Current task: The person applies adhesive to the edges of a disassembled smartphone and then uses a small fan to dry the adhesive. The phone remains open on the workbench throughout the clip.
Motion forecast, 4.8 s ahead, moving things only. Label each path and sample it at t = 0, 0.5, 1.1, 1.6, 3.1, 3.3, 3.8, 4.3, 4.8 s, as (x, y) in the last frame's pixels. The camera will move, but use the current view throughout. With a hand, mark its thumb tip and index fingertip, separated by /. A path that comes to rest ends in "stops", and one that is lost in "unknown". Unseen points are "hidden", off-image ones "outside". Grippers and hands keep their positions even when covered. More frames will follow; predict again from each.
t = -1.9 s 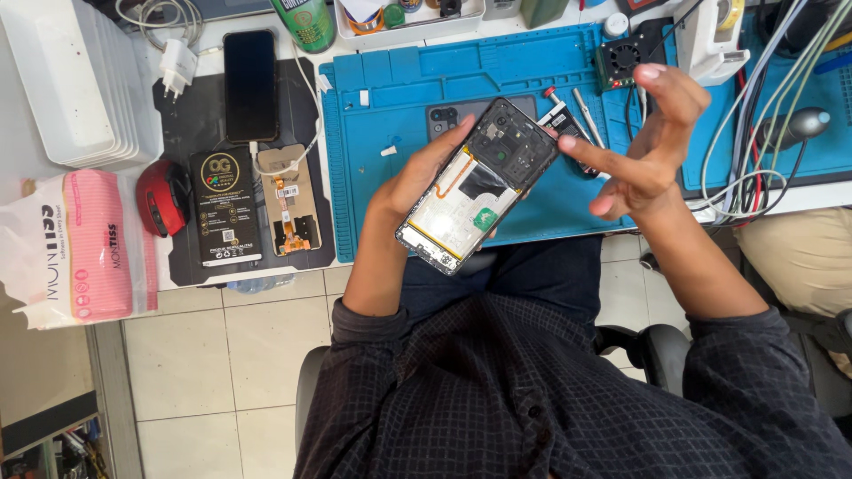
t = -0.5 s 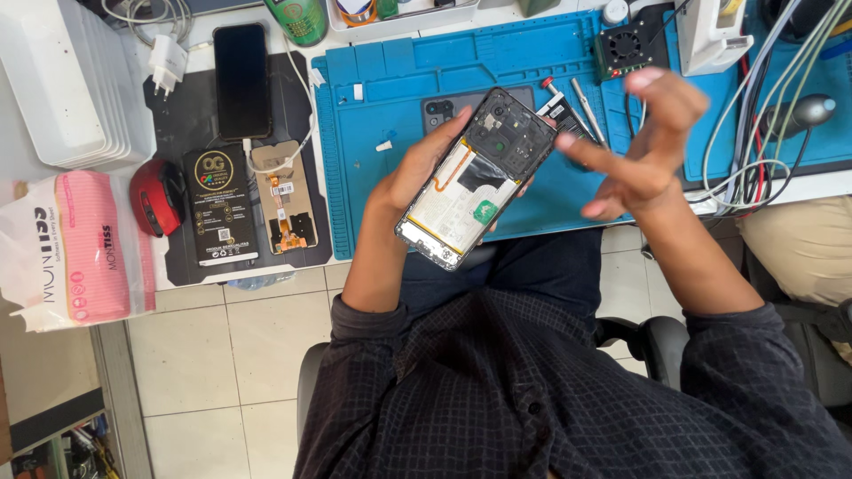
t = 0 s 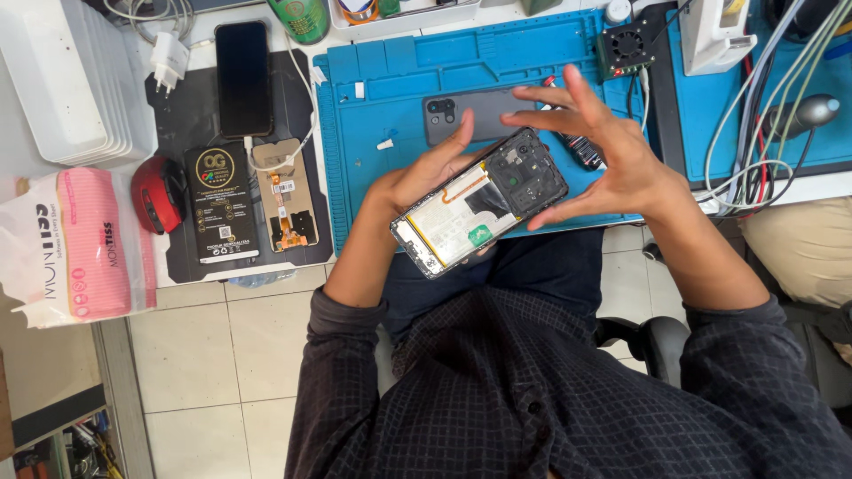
disassembled smartphone: (479, 202) (476, 135) (415, 137) (404, 150) (436, 111) (430, 112) stops
left hand: (463, 114)/(511, 140) (354, 117)/(460, 85) (336, 193)/(416, 79) (325, 213)/(399, 86) (343, 104)/(472, 51) (334, 110)/(464, 49) (334, 119)/(455, 49) stops
right hand: (532, 231)/(571, 72) (497, 197)/(627, 89) (478, 242)/(472, 171) (506, 250)/(489, 186) (504, 281)/(497, 208) (528, 248)/(533, 169) (516, 288)/(507, 213) (538, 236)/(541, 152) (510, 274)/(504, 203)

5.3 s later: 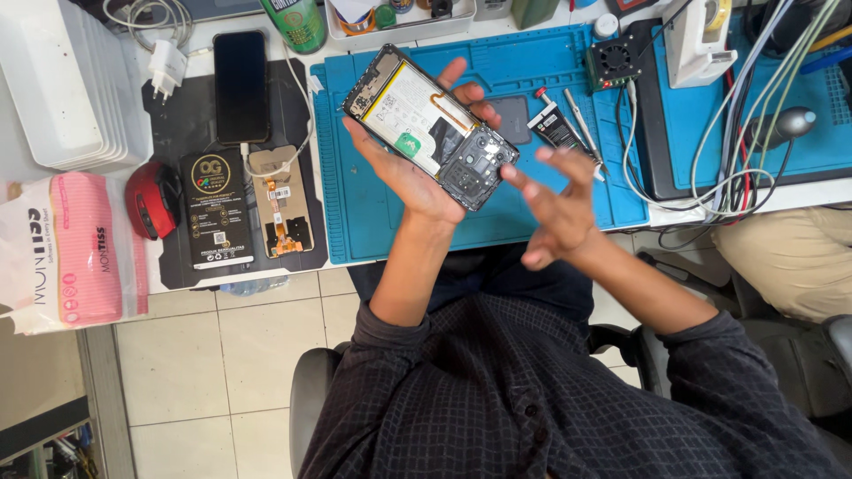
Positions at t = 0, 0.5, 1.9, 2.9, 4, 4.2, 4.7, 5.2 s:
disassembled smartphone: (430, 128) (446, 124) (473, 138) (483, 153) (492, 173) (495, 169) (492, 156) (452, 132)
left hand: (338, 122)/(458, 64) (364, 89)/(474, 80) (420, 73)/(505, 80) (437, 75)/(522, 94) (461, 95)/(534, 115) (458, 93)/(531, 115) (448, 85)/(526, 96) (384, 113)/(450, 80)
right hand: (526, 258)/(529, 179) (548, 256)/(543, 185) (551, 280)/(532, 203) (556, 290)/(539, 210) (570, 207)/(573, 115) (570, 221)/(571, 141) (569, 221)/(578, 143) (604, 86)/(619, 90)

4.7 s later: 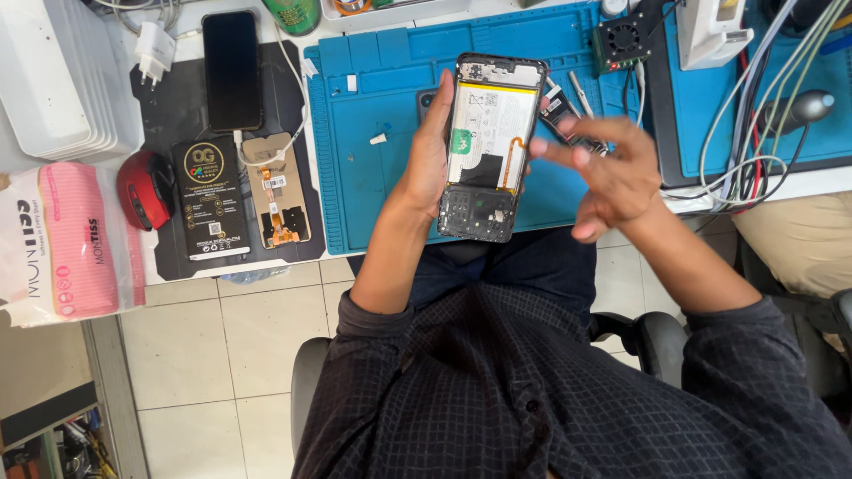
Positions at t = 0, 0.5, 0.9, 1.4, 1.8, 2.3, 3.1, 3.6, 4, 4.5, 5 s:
disassembled smartphone: (490, 148) (448, 121) (458, 129) (445, 107) (464, 110) (471, 113) (456, 121) (459, 122) (458, 120) (470, 127) (473, 133)
small green and black box fan: (622, 41) (622, 41) (620, 40) (605, 34) (570, 87) (551, 95) (544, 66) (554, 65) (548, 72) (515, 51) (485, 32)
left hand: (441, 73)/(525, 82) (376, 103)/(445, 65) (390, 116)/(454, 82) (372, 111)/(431, 60) (393, 103)/(466, 59) (383, 100)/(478, 57) (367, 119)/(458, 67) (370, 119)/(461, 70) (369, 125)/(455, 69) (382, 121)/(478, 77) (381, 132)/(488, 99)
right hand: (570, 219)/(580, 136) (610, 67)/(627, 71) (622, 72)/(624, 4) (612, 69)/outside (577, 120)/outside (562, 128)/(564, 4) (554, 103)/(565, 2) (577, 62)/(537, 24) (534, 109)/outside (516, 116)/(509, 7) (489, 96)/outside

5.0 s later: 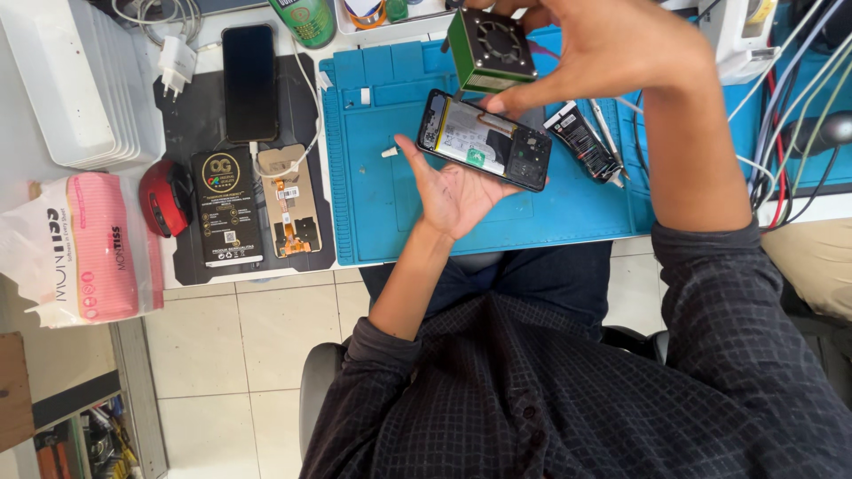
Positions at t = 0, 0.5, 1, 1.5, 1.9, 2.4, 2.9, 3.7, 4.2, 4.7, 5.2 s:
disassembled smartphone: (483, 141) (479, 149) (481, 163) (485, 158) (483, 156) (466, 139) (425, 141) (471, 147) (500, 163) (473, 149) (418, 147)
small green and black box fan: (491, 51) (509, 70) (523, 76) (528, 83) (552, 83) (524, 110) (504, 143) (523, 99) (543, 78) (490, 135) (481, 158)
left hand: (392, 139)/(500, 108) (390, 156)/(473, 125) (426, 133)/(514, 130) (440, 127)/(512, 131) (436, 128)/(510, 130) (421, 127)/(477, 114) (380, 148)/(419, 98) (428, 137)/(487, 122) (467, 135)/(523, 145) (431, 133)/(474, 119) (377, 151)/(411, 109)
right hand: (499, 108)/(477, 8) (498, 132)/(526, 0) (498, 124)/(555, 9) (495, 125)/(603, 24) (516, 123)/(616, 44) (500, 156)/(590, 61) (490, 181)/(547, 76) (497, 134)/(578, 45) (511, 115)/(607, 33) (476, 172)/(532, 85) (471, 195)/(515, 96)

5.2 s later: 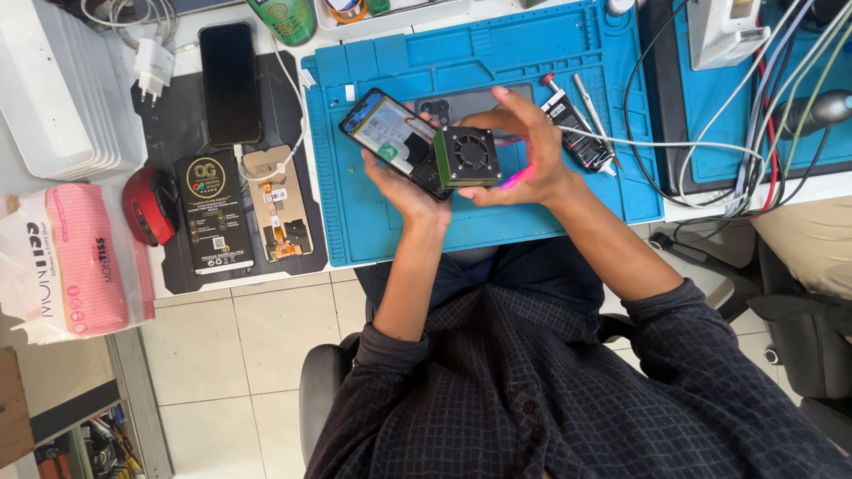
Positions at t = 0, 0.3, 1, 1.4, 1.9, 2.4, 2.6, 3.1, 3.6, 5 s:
disassembled smartphone: (403, 145) (404, 142) (467, 147) (481, 154) (480, 155) (466, 147) (448, 142) (407, 141) (418, 141) (467, 148)
small green and black box fan: (467, 156) (483, 135) (520, 77) (521, 78) (509, 97) (478, 132) (471, 147) (474, 153) (498, 123) (497, 109)
left hand: (362, 150)/(395, 106) (361, 151)/(391, 101) (426, 132)/(486, 122) (441, 132)/(502, 138) (440, 133)/(499, 137) (426, 135)/(473, 126) (409, 134)/(453, 116) (363, 148)/(394, 99) (368, 144)/(417, 98) (426, 126)/(486, 133)
right hand: (459, 193)/(499, 92) (467, 165)/(525, 61) (493, 117)/(592, 21) (494, 116)/(594, 23) (486, 138)/(577, 38) (465, 167)/(525, 70) (460, 181)/(509, 84) (466, 188)/(508, 85) (480, 157)/(546, 49) (477, 145)/(560, 44)

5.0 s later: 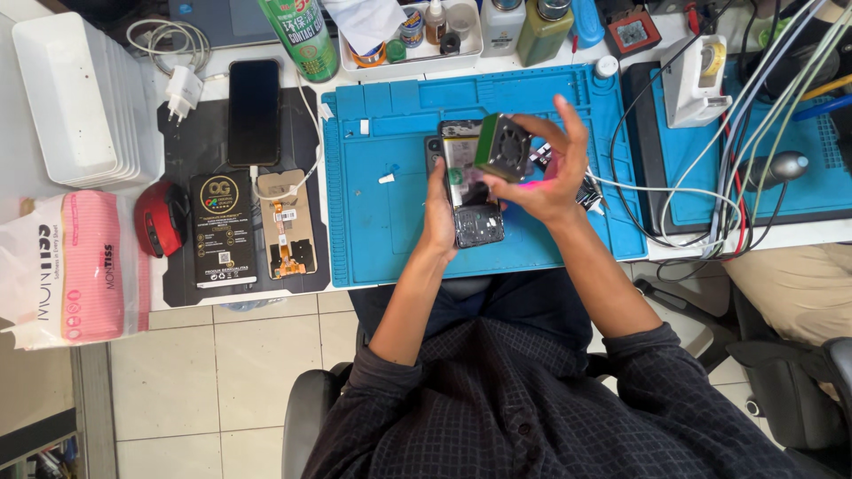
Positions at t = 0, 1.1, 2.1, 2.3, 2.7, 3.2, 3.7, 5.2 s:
disassembled smartphone: (471, 182) (483, 189) (477, 188) (480, 188) (481, 188) (482, 187) (490, 191) (479, 202)
small green and black box fan: (503, 148) (508, 154) (505, 151) (526, 130) (513, 142) (508, 142) (507, 146) (531, 163)
left hand: (436, 160)/(489, 171) (450, 161)/(500, 182) (446, 162)/(495, 180) (446, 164)/(498, 171) (448, 164)/(499, 173) (450, 162)/(501, 174) (453, 162)/(485, 163) (475, 247)/(494, 173)
right hand: (483, 178)/(560, 98) (487, 186)/(555, 104) (484, 184)/(547, 108) (499, 162)/(572, 96) (492, 172)/(552, 103) (486, 173)/(546, 102) (487, 176)/(540, 105) (516, 188)/(554, 117)

